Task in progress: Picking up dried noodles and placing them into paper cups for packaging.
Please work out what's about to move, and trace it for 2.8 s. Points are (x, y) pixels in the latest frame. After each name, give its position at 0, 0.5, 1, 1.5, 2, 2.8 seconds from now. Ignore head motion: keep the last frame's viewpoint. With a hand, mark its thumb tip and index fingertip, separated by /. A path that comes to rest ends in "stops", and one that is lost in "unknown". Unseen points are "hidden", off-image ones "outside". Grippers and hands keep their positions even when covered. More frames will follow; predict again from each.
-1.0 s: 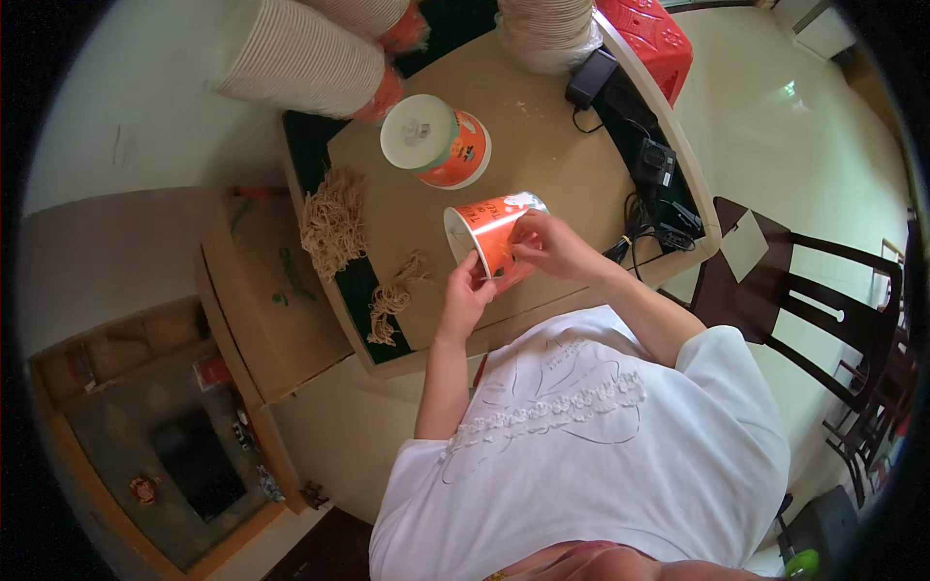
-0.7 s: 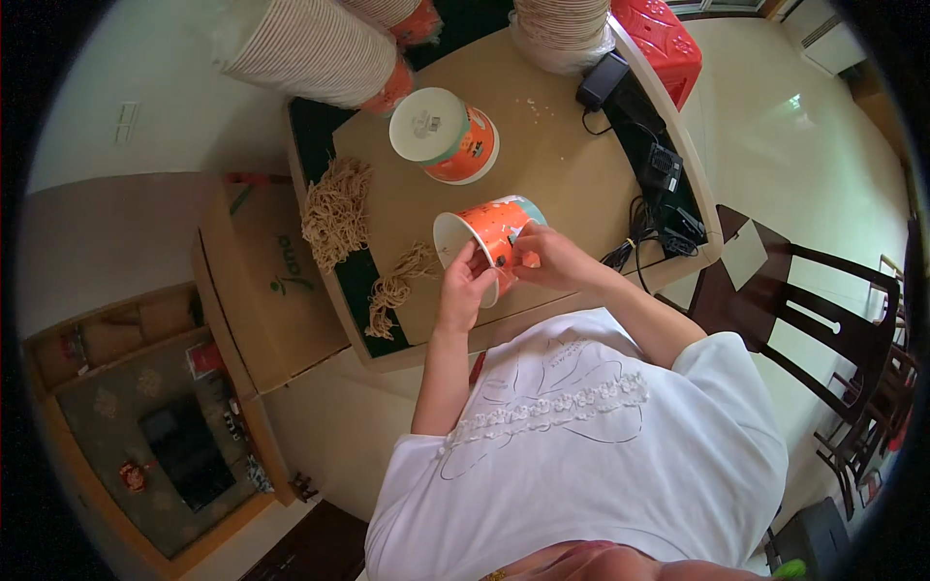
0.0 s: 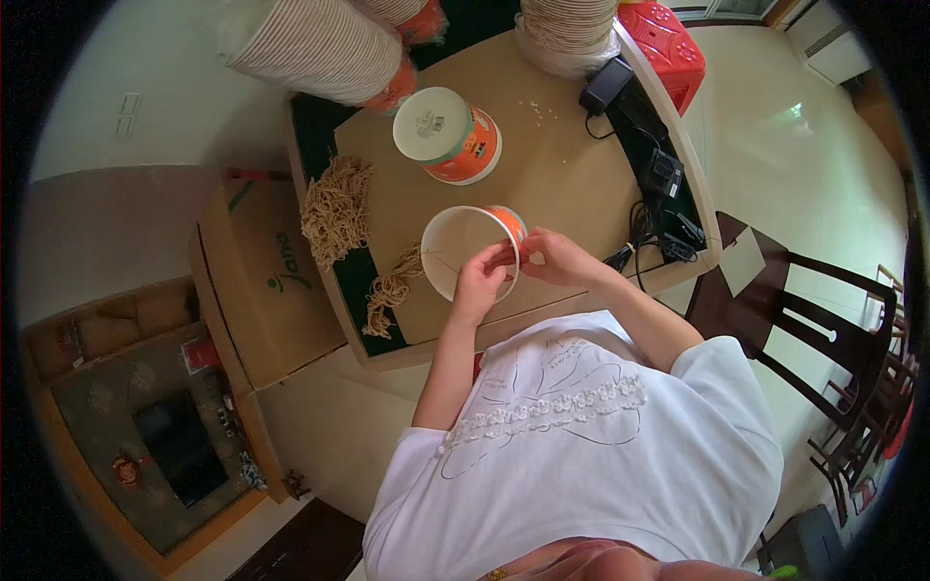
orange paper cup with white interior: (474, 253) (477, 261) (479, 263) (476, 260) (487, 272) (484, 271)
left hand: (506, 269)/(513, 243) (517, 271)/(518, 265) (515, 266)/(512, 264) (528, 301)/(523, 286) (509, 259)/(508, 261) (530, 263)/(523, 261)
right hand: (522, 272)/(522, 264) (531, 273)/(532, 266) (520, 266)/(523, 257) (521, 258)/(525, 255) (518, 250)/(522, 245) (520, 250)/(520, 247)

